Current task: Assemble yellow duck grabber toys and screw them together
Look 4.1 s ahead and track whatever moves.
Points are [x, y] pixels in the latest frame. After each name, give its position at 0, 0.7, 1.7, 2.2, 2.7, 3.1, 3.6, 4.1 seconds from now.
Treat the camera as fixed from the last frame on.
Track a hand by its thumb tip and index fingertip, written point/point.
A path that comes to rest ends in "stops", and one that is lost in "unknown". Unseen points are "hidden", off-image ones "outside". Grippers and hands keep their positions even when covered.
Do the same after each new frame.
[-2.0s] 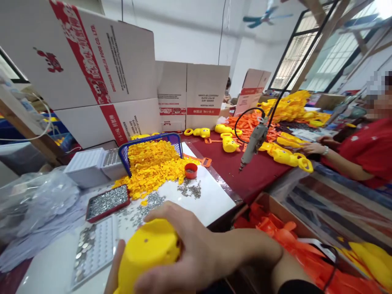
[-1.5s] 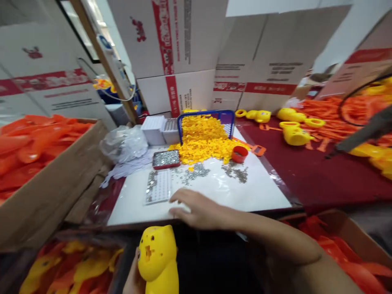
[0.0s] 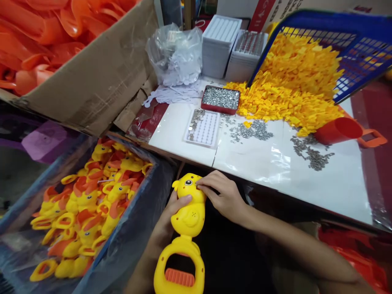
yellow duck grabber toy body: [187, 229] [185, 235] [181, 221] [186, 224] [211, 222] [235, 218] [235, 183] [234, 178]
small yellow battery cover: [247, 125] [247, 125] [247, 125] [247, 125] [247, 125] [247, 125] [248, 126] [248, 144]
left hand: [191, 195]/[190, 183] [195, 213]/[188, 179] [184, 195]/[179, 180] [194, 201]/[182, 175] [224, 210]/[204, 173] [218, 182]/[211, 161] [220, 143]/[213, 162] [213, 141]/[213, 158]
right hand: [200, 186]/[195, 187] [204, 204]/[203, 203] [200, 124]/[199, 130] [197, 191]/[197, 195] [221, 203]/[223, 185] [244, 183]/[228, 166] [258, 126]/[246, 126] [257, 140]/[246, 140]

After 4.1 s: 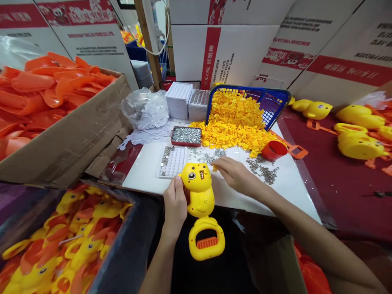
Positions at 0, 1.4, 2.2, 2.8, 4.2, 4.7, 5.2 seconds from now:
yellow duck grabber toy body: [202, 206] [210, 214] [218, 221] [238, 228] [241, 225] [243, 225] [256, 228]
left hand: [179, 175]/[183, 189] [210, 193]/[216, 178] [215, 194]/[221, 186] [236, 195]/[241, 187] [239, 198]/[244, 196] [241, 196]/[247, 200] [256, 200]/[262, 196]
right hand: [217, 166]/[209, 167] [222, 183]/[212, 176] [251, 166]/[244, 164] [249, 168]/[248, 163] [319, 192]/[311, 191] outside outside

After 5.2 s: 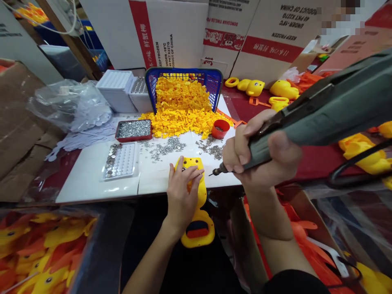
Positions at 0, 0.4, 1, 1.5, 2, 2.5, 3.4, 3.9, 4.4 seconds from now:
gray electric screwdriver: [312, 118] [304, 123] [294, 132] [289, 134] [276, 134] [262, 120] [371, 113] outside outside
left hand: [198, 175]/[201, 170] [202, 176]/[204, 167] [203, 175]/[206, 169] [204, 176]/[202, 160] [204, 175]/[206, 169] [202, 176]/[204, 169] [208, 185]/[209, 180] [207, 185]/[193, 160] [206, 188]/[192, 159]
right hand: [278, 129]/[255, 135] [261, 130]/[245, 134] [264, 135]/[256, 138] [270, 126]/[256, 138] [245, 134]/[241, 139] [220, 136]/[227, 140] [315, 121]/[336, 121] [314, 200]/[318, 205] [253, 207]/[252, 200]

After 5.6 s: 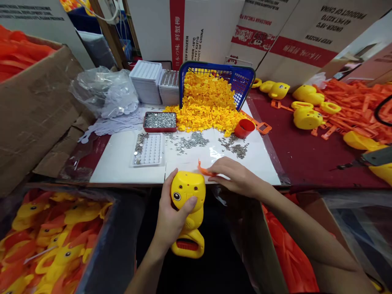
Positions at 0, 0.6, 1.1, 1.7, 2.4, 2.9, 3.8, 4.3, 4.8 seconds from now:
yellow duck grabber toy body: [189, 212] [184, 206] [185, 209] [187, 212] [176, 231] [173, 222] [174, 188] [199, 178] [198, 188]
orange lower beak piece: [208, 171] [206, 171] [217, 168] [215, 189] [209, 203] [213, 207] [182, 141] [200, 137] [194, 142]
left hand: [194, 193]/[177, 171] [188, 186]/[172, 168] [192, 190]/[174, 170] [197, 194]/[180, 170] [199, 211]/[192, 189] [193, 226]/[197, 219] [122, 183]/[129, 163] unknown
right hand: [210, 180]/[205, 177] [215, 184]/[202, 179] [220, 182]/[203, 177] [223, 200]/[214, 192] [215, 207]/[205, 203] [200, 197]/[188, 195] [182, 172]/[165, 160] [200, 145]/[184, 155] [195, 155]/[184, 151]

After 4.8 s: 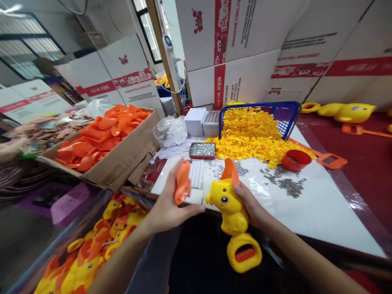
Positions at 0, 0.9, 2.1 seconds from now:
orange lower beak piece: [230, 171] [226, 183] [224, 180]
orange upper beak piece: hidden [203, 201] [203, 189]
right hand: [230, 183]/[221, 178] [228, 204]/[217, 188] [221, 196]/[216, 187]

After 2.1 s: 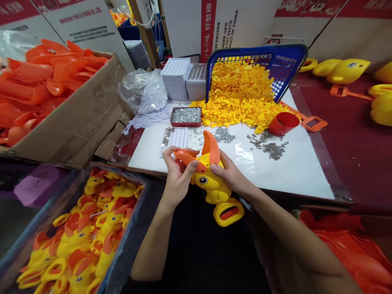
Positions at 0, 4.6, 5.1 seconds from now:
yellow duck grabber toy body: [216, 188] [243, 156] [243, 156]
orange lower beak piece: [211, 147] [280, 137] [280, 137]
orange upper beak piece: [187, 158] [293, 157] [293, 157]
left hand: [196, 161]/[179, 152] [292, 192]/[298, 191] [289, 191]/[299, 190]

